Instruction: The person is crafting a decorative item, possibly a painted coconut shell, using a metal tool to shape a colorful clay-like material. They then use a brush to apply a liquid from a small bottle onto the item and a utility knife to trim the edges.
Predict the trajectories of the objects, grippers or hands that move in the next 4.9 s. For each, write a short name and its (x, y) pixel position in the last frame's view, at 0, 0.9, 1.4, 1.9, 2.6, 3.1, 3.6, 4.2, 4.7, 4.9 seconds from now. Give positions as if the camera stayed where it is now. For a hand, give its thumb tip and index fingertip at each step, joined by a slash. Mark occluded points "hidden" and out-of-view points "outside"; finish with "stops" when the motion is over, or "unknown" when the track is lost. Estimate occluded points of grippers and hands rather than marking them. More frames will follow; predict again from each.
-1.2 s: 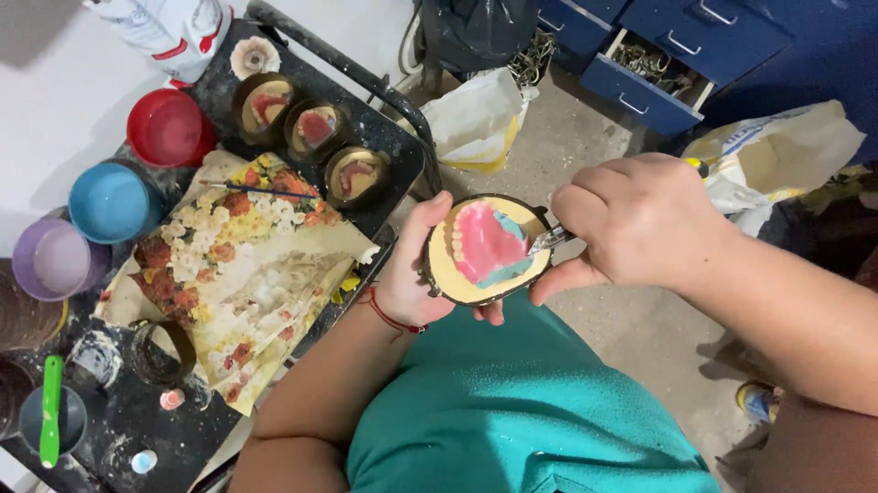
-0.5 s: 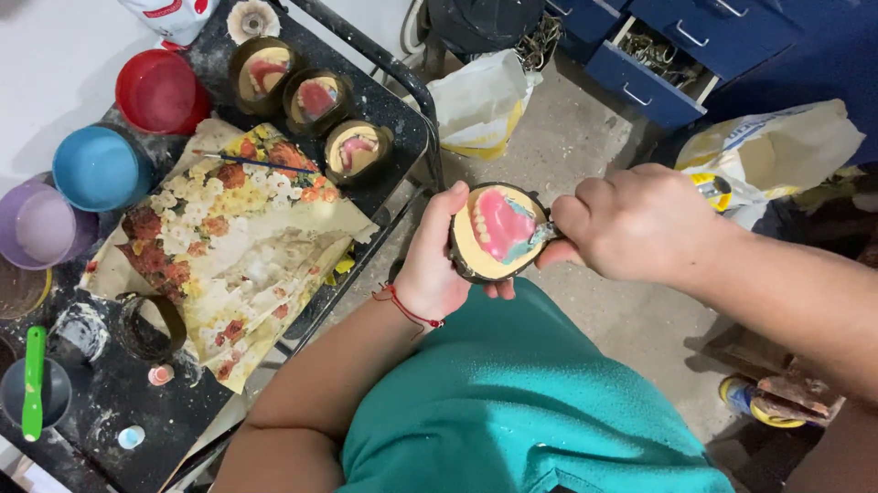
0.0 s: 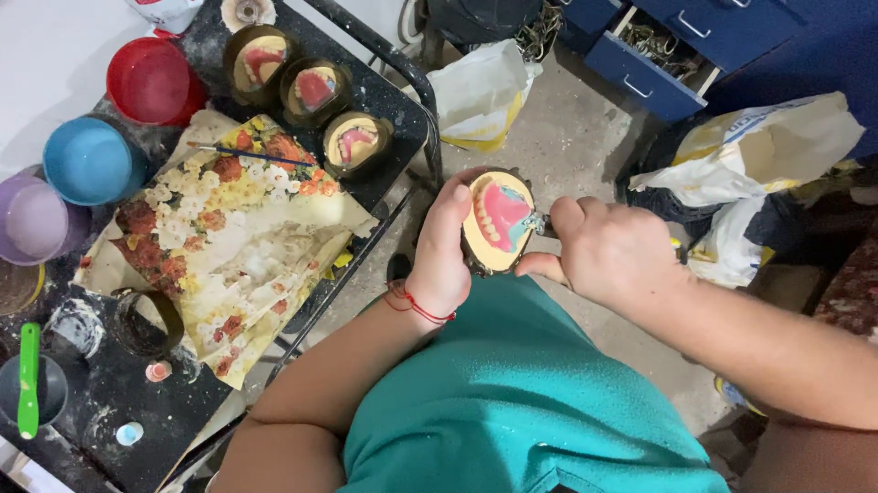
round metal flask with pink denture mold: (495, 222) (489, 223) (499, 207) (499, 214) (487, 200) (498, 221) (497, 235) (490, 247) (494, 252) (496, 263)
yellow and black utility knife: (583, 231) (567, 242) (564, 223) (556, 242) (568, 207) (551, 240) (548, 248) (575, 242) (556, 234) (582, 206)
left hand: (470, 186)/(496, 177) (463, 189)/(484, 181) (476, 193)/(491, 153) (485, 210)/(494, 160) (495, 258)/(450, 137) (525, 298)/(460, 152) (519, 310)/(467, 179) (495, 324)/(449, 183) (506, 326)/(463, 192) (504, 337)/(474, 203)
right hand: (517, 263)/(577, 234) (512, 259)/(551, 242) (510, 259)/(564, 227) (503, 255)/(548, 243) (551, 216)/(559, 188) (549, 241)/(552, 251) (544, 236)/(548, 263) (540, 258)/(559, 223) (535, 234)/(550, 201) (562, 207)/(569, 190)

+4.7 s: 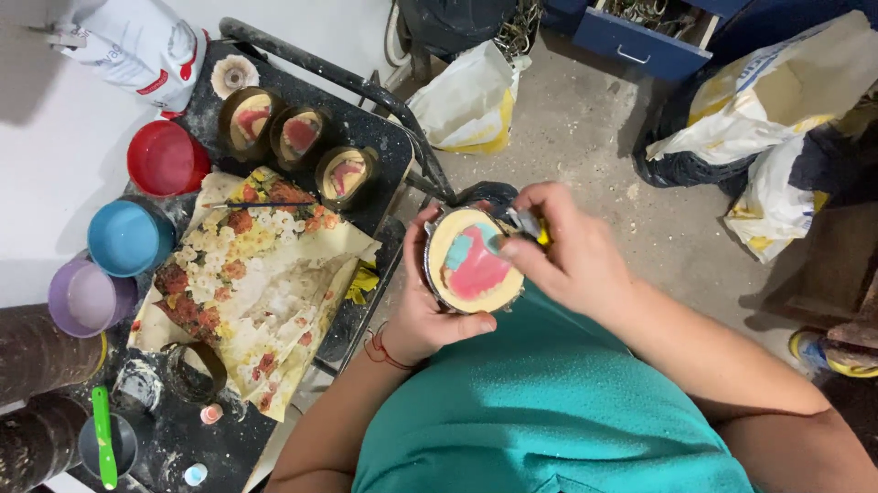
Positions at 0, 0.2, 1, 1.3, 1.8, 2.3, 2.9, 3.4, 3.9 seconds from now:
round metal flask with pink denture mold: (472, 262) (475, 271) (477, 271) (479, 264) (502, 263) (447, 287) outside outside outside
yellow and black utility knife: (538, 231) (561, 198) (520, 244) (513, 237) (531, 197) (603, 227) (577, 245) (357, 273) hidden
left hand: (498, 331)/(432, 210) (496, 342)/(442, 219) (505, 337)/(455, 226) (505, 323)/(454, 222) (515, 325)/(472, 215) (487, 352)/(398, 246) outside/(311, 486) outside outside
right hand: (516, 235)/(527, 200) (541, 204)/(548, 185) (517, 250)/(537, 246) (511, 238)/(531, 237) (504, 204)/(518, 190) (571, 226)/(571, 221) (559, 277)/(569, 252) (359, 285)/(345, 261) (267, 297)/(248, 301)

